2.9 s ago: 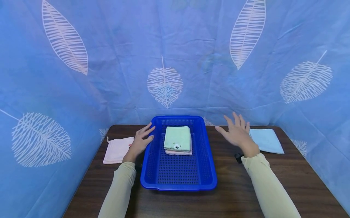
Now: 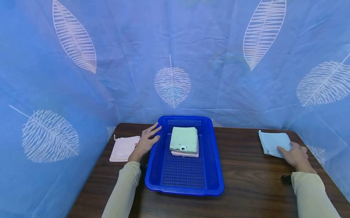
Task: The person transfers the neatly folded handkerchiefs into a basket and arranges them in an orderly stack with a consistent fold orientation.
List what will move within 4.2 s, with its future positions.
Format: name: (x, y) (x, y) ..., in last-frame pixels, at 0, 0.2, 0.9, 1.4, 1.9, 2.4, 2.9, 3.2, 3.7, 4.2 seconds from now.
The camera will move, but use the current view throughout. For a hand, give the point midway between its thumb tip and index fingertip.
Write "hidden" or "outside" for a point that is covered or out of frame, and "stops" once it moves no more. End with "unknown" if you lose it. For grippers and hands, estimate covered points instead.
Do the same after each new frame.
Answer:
light blue folded handkerchief: (276, 144) (276, 144) (277, 146) (277, 146) (278, 146) (278, 147) (277, 147) (277, 147) (278, 142) (279, 136)
right hand: (291, 144) (292, 147) (295, 154) stops

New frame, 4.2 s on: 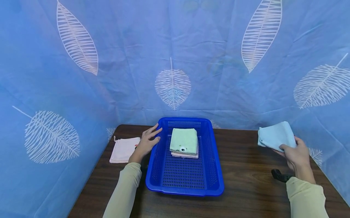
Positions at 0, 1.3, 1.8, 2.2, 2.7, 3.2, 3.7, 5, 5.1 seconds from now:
light blue folded handkerchief: (277, 136) (260, 122) (247, 118) (240, 119) (232, 117) (223, 117) (214, 116) (192, 117) (191, 118)
right hand: (291, 140) (271, 124) (258, 122) (251, 121) (243, 119) (234, 119) (224, 119) (201, 121) (200, 122)

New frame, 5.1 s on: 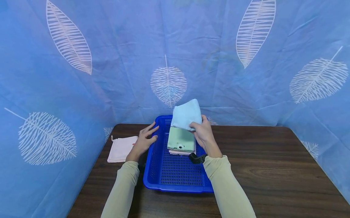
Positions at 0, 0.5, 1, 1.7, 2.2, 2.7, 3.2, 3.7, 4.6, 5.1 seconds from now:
light blue folded handkerchief: (187, 116) (184, 120) (183, 124) (179, 132) (180, 133) (181, 135) stops
right hand: (196, 119) (193, 123) (192, 127) (187, 132) (191, 132) (196, 128) (197, 132) (194, 132) (199, 128) (208, 136)

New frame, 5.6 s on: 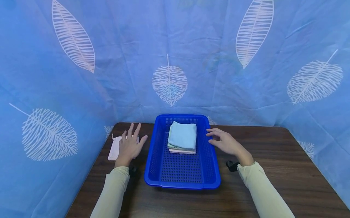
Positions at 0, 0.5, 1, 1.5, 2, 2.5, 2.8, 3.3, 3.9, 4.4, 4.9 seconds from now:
pale pink folded handkerchief with penguin patch: (116, 148) (116, 148) (116, 148) (116, 148) (116, 148) (116, 148) (116, 148) (126, 146) (127, 146) (126, 145) (127, 141)

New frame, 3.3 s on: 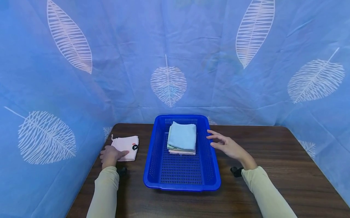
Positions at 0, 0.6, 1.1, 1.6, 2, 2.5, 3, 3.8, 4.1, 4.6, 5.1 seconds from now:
pale pink folded handkerchief with penguin patch: (124, 148) (125, 148) (124, 148) (125, 144) (127, 138) (132, 130) (143, 125) (164, 120) (171, 120) (181, 121) (182, 124)
left hand: (121, 151) (123, 151) (122, 148) (123, 144) (126, 137) (131, 128) (142, 123) (163, 116) (170, 116) (179, 117) (180, 120)

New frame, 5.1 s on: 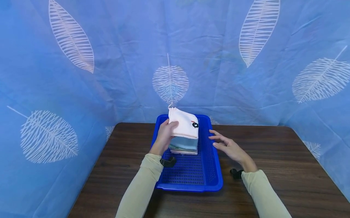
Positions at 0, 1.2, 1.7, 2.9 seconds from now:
pale pink folded handkerchief with penguin patch: (183, 124) (187, 129) (187, 132) hidden
left hand: (182, 120) (184, 125) (182, 127) unknown

